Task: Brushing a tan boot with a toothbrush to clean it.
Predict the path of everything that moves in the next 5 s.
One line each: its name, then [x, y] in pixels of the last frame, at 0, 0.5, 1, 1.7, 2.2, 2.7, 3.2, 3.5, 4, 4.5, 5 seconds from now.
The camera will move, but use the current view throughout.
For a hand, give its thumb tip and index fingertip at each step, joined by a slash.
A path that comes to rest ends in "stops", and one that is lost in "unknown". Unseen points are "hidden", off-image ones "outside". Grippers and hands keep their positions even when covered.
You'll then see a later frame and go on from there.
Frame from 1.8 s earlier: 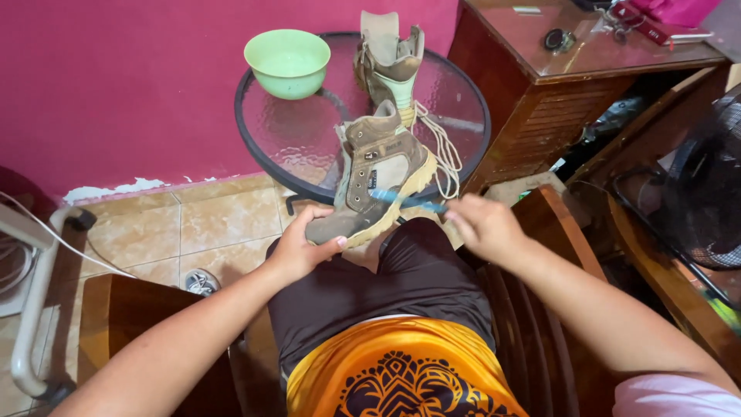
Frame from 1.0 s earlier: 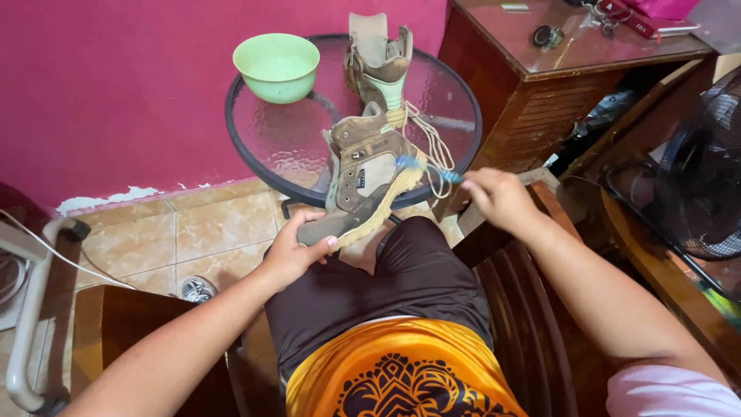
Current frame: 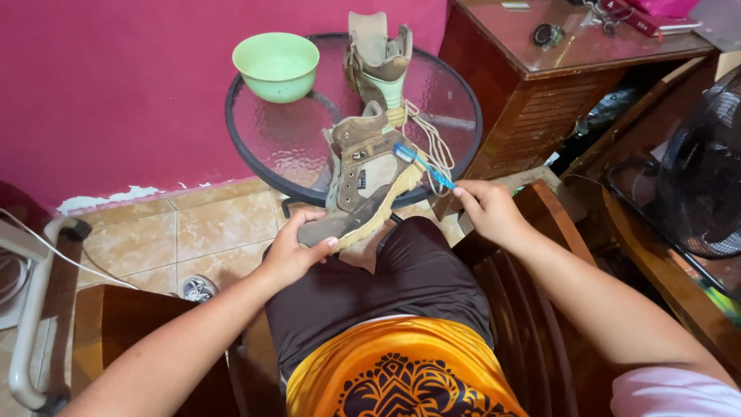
blue toothbrush: [430, 168] [431, 160] [407, 176] [406, 175] [407, 161] [431, 150] [435, 160] [442, 157] [435, 172] [422, 189] [409, 215]
left hand: [335, 241]/[324, 214] [342, 245]/[326, 213] [345, 248]/[327, 214] [348, 257]/[329, 218] [350, 254]/[329, 215] [346, 249]/[328, 214] stops
right hand: [455, 192]/[448, 187] [451, 188]/[439, 181] [436, 201]/[425, 185] [459, 198]/[438, 187] [452, 198]/[432, 178] [458, 185]/[447, 165] [461, 186]/[452, 169] [466, 179]/[457, 165] [463, 188]/[453, 180] [450, 204]/[445, 196] [443, 221]/[435, 213]

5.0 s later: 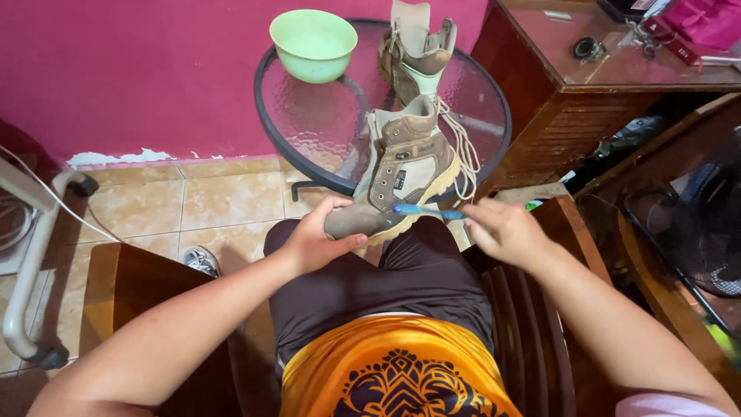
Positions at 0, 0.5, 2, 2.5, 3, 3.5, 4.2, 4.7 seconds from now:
blue toothbrush: [434, 212] [435, 209] [427, 194] [429, 197] [444, 174] [484, 150] [476, 163] [481, 162]
left hand: [368, 236]/[353, 199] [366, 233]/[351, 200] [369, 245]/[355, 205] [373, 253]/[357, 209] [373, 256]/[357, 208] [369, 242]/[354, 203] [357, 230]/[347, 202] [363, 235]/[350, 200]
right hand: [468, 222]/[460, 213] [468, 219]/[460, 210] [469, 214]/[453, 202] [475, 211]/[461, 206] [477, 200]/[470, 186] [507, 178]/[501, 165] [497, 184]/[493, 174] [501, 179]/[497, 178]

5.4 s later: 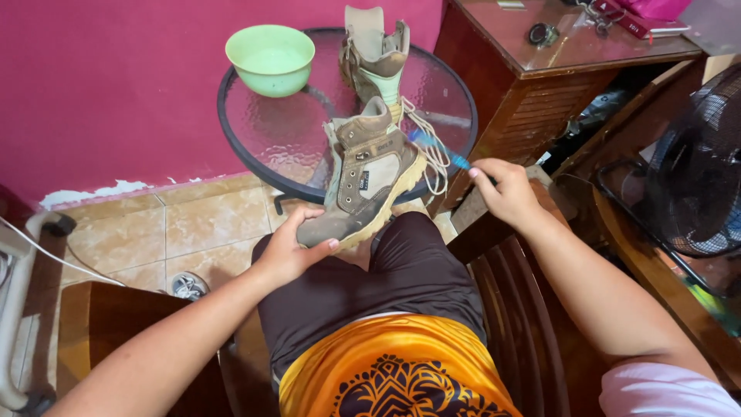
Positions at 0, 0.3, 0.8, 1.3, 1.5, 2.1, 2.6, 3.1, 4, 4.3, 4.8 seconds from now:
blue toothbrush: [447, 154] [455, 144] [408, 209] [399, 226] [433, 186] [447, 162] [434, 177] [422, 186] [419, 189] [427, 182] [403, 212]
right hand: [473, 172]/[468, 169] [478, 167]/[472, 159] [442, 217]/[431, 211] [434, 234]/[424, 225] [458, 196]/[451, 189] [471, 178]/[466, 170] [459, 189]/[451, 181] [452, 196]/[444, 189] [443, 205]/[438, 196] [453, 192]/[447, 187] [433, 219]/[424, 209]

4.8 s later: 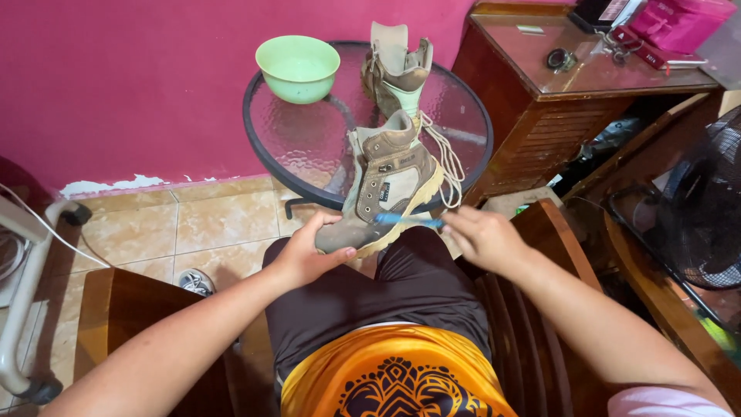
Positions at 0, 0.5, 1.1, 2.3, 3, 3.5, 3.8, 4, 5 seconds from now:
blue toothbrush: [418, 221] [419, 219] [414, 230] [424, 212] [430, 208] [435, 198] [401, 246] [425, 209] [459, 174]
right hand: [447, 230]/[439, 220] [447, 229]/[440, 219] [444, 237]/[435, 228] [451, 227]/[441, 218] [458, 217]/[450, 210] [462, 212]/[455, 204] [445, 248]/[431, 236] [461, 219]/[448, 211] [483, 192]/[475, 182]

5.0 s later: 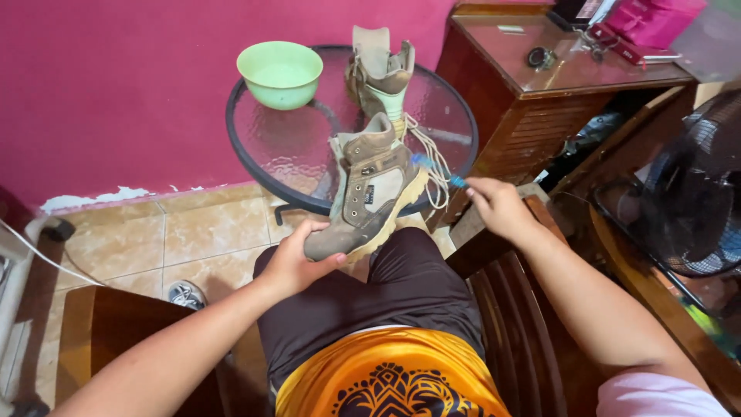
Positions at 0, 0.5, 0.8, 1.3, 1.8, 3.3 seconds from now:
blue toothbrush: [445, 174] [437, 185] [416, 211] [420, 203] [438, 184] [443, 173]
right hand: [469, 191]/[461, 182] [461, 200]/[452, 192] [446, 219]/[439, 210] [450, 215]/[443, 205] [461, 203]/[455, 196] [465, 195]/[458, 187]

